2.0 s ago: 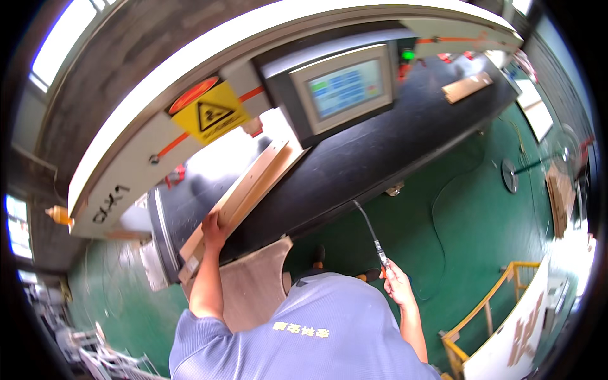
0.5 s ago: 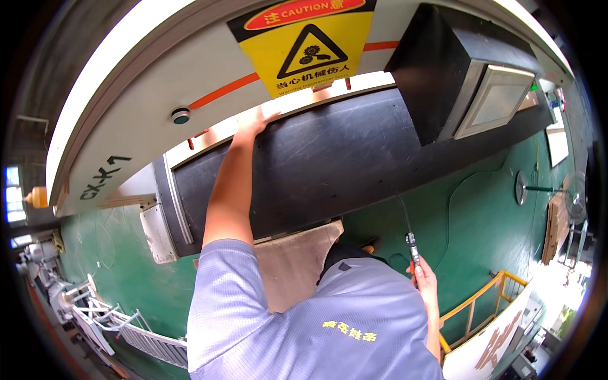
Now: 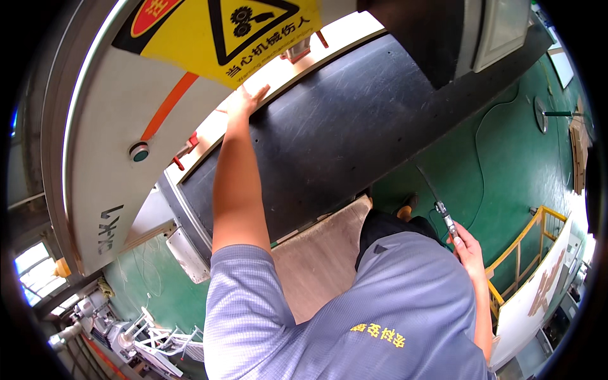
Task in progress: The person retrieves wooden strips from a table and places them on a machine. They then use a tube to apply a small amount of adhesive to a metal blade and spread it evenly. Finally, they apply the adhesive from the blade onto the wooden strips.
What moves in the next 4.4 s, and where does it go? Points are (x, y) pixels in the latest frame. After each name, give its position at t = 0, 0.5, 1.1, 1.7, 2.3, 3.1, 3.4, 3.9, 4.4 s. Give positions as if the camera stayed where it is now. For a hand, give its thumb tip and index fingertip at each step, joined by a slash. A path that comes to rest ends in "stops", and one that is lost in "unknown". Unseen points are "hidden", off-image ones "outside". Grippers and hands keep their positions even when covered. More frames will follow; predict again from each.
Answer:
drilled wooden strip: (262, 89) (268, 80) outside stops
air blow gun: (447, 218) (448, 217) (442, 213) (431, 211) (480, 261) (495, 302) (499, 306) (499, 321) (513, 298)
right hand: (456, 236)/(452, 221) (458, 234)/(454, 221) (454, 234)/(451, 218) (443, 233)/(442, 221) (481, 276)/(474, 270) (496, 310)/(493, 305) (503, 309)/(499, 305) (499, 321)/(498, 317) (514, 296)/(509, 296)

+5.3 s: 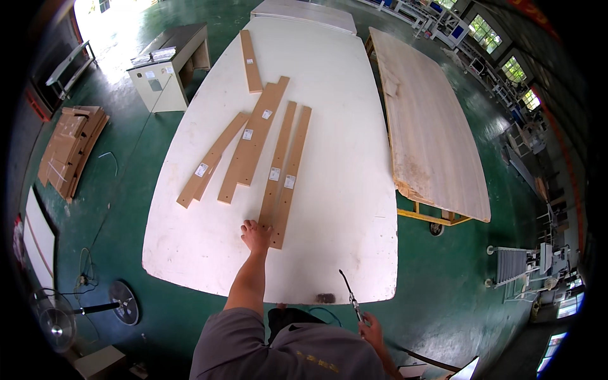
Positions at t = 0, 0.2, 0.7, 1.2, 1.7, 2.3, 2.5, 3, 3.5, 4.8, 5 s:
air blow gun: (355, 306) (367, 274) (362, 252) (362, 252) hidden hidden hidden hidden hidden hidden hidden
long wooden strip with label: (291, 177) (294, 178) (290, 219) (259, 300) outside outside outside outside outside hidden hidden
left hand: (269, 229)/(255, 224) (278, 231)/(267, 221) (291, 290)/(277, 280) (282, 373)/(266, 365) outside outside outside outside outside unknown
right hand: (358, 323)/(363, 315) (365, 293)/(373, 279) (354, 323)/(353, 315) (270, 352)/(259, 335) outside outside outside outside unknown

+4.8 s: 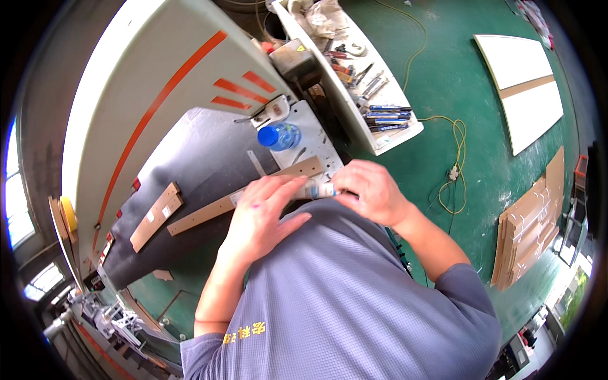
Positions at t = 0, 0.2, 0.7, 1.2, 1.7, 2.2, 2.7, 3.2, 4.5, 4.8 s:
small white adhesive tube: (316, 191) (298, 217) (274, 211) (290, 204) (294, 208) (263, 214) (240, 160) (249, 149) (321, 172) (327, 172)
thin metal blade: (256, 163) (256, 163) (256, 163) (256, 163) (256, 163) (256, 163) (256, 163) hidden (349, 155) (371, 153)
left hand: (302, 213)/(301, 183) (294, 230)/(291, 210) (274, 221)/(271, 201) (292, 211)/(291, 194) (293, 208)/(296, 212) (257, 216)/(271, 212) (252, 162)/(243, 169) (254, 153)/(245, 157) (322, 176)/(324, 171) (330, 175)/(330, 169)
right hand: (338, 198)/(341, 187) (312, 223)/(313, 211) (286, 203)/(293, 212) (301, 192)/(310, 200) (325, 201)/(322, 194) (314, 140)/(313, 138) (318, 143)/(317, 128) (334, 182)/(333, 164) (348, 170)/(344, 164) (367, 162)/(363, 160)

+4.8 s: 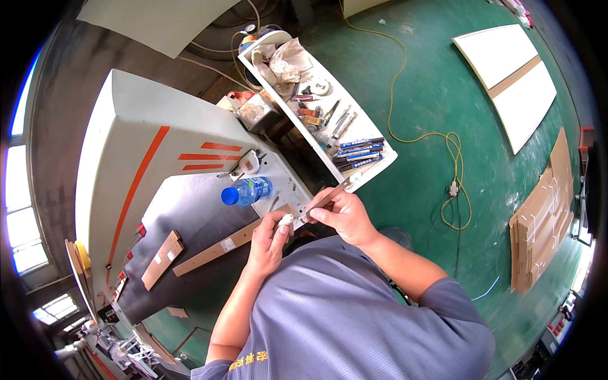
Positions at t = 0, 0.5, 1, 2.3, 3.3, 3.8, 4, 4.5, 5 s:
small white adhesive tube: (285, 221) (289, 223) (288, 227) (262, 222) (271, 222) stops
thin metal blade: (328, 198) (326, 200) (320, 210) (324, 181) (307, 181) stops
left hand: (286, 224)/(288, 219) (292, 227)/(292, 221) (291, 232)/(291, 223) (274, 228)/(265, 217) (281, 228)/(270, 214) stops
right hand: (315, 210)/(312, 209) (314, 211)/(310, 205) (306, 225)/(302, 216) (312, 189)/(310, 188) (300, 191)/(303, 187) stops

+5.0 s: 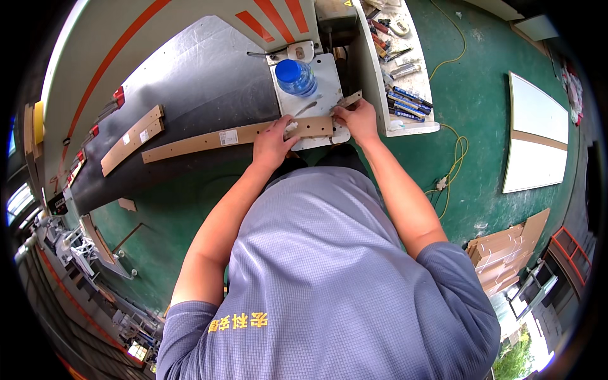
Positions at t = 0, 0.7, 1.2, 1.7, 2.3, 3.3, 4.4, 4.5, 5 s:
small white adhesive tube: (290, 127) (290, 128) (309, 128) (306, 123) (305, 126) (309, 125) (324, 146) (328, 151) (343, 123)
thin metal blade: (349, 102) (350, 102) (359, 124) (353, 127) (346, 130) (323, 100) (335, 144) (329, 153) hidden
left hand: (296, 137)/(290, 118) (296, 138)/(290, 118) (307, 141)/(306, 118) (304, 138)/(304, 118) (303, 139)/(303, 118) (297, 127)/(304, 132) (310, 134)/(313, 158) (310, 139)/(313, 163) (331, 130)/(328, 124)
right hand: (334, 108)/(339, 107) (337, 108)/(341, 106) (351, 131)/(351, 130) (330, 148)/(335, 149) (351, 142)/(355, 142) (319, 106)/(318, 102) (335, 148)/(332, 137) (332, 153)/(334, 144) (336, 114)/(340, 127)

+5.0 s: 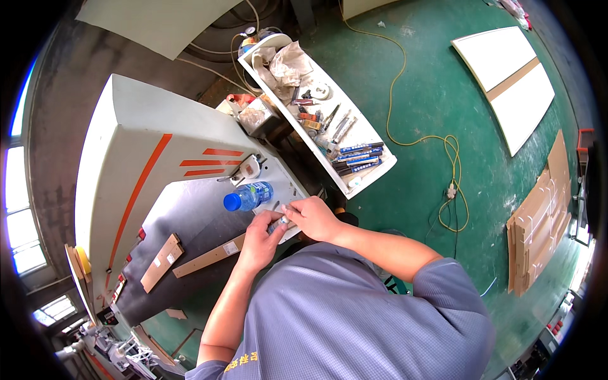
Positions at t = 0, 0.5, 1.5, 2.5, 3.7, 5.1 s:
small white adhesive tube: (277, 223) (351, 148) hidden (353, 139) stops
small orange-brown tube: (310, 122) (310, 122) (310, 120) (308, 244) (312, 230) (380, 214)
left hand: (284, 225)/(282, 220) (266, 226)/(268, 217) (275, 257)/(275, 251) (296, 242)/(293, 249) (274, 211)/(272, 218) (320, 152)/(322, 148)
right hand: (283, 211)/(294, 216) (350, 148)/(356, 149) (318, 124)/(316, 123) (299, 249)/(308, 257) (312, 238)/(305, 234) (373, 222)/(367, 222)

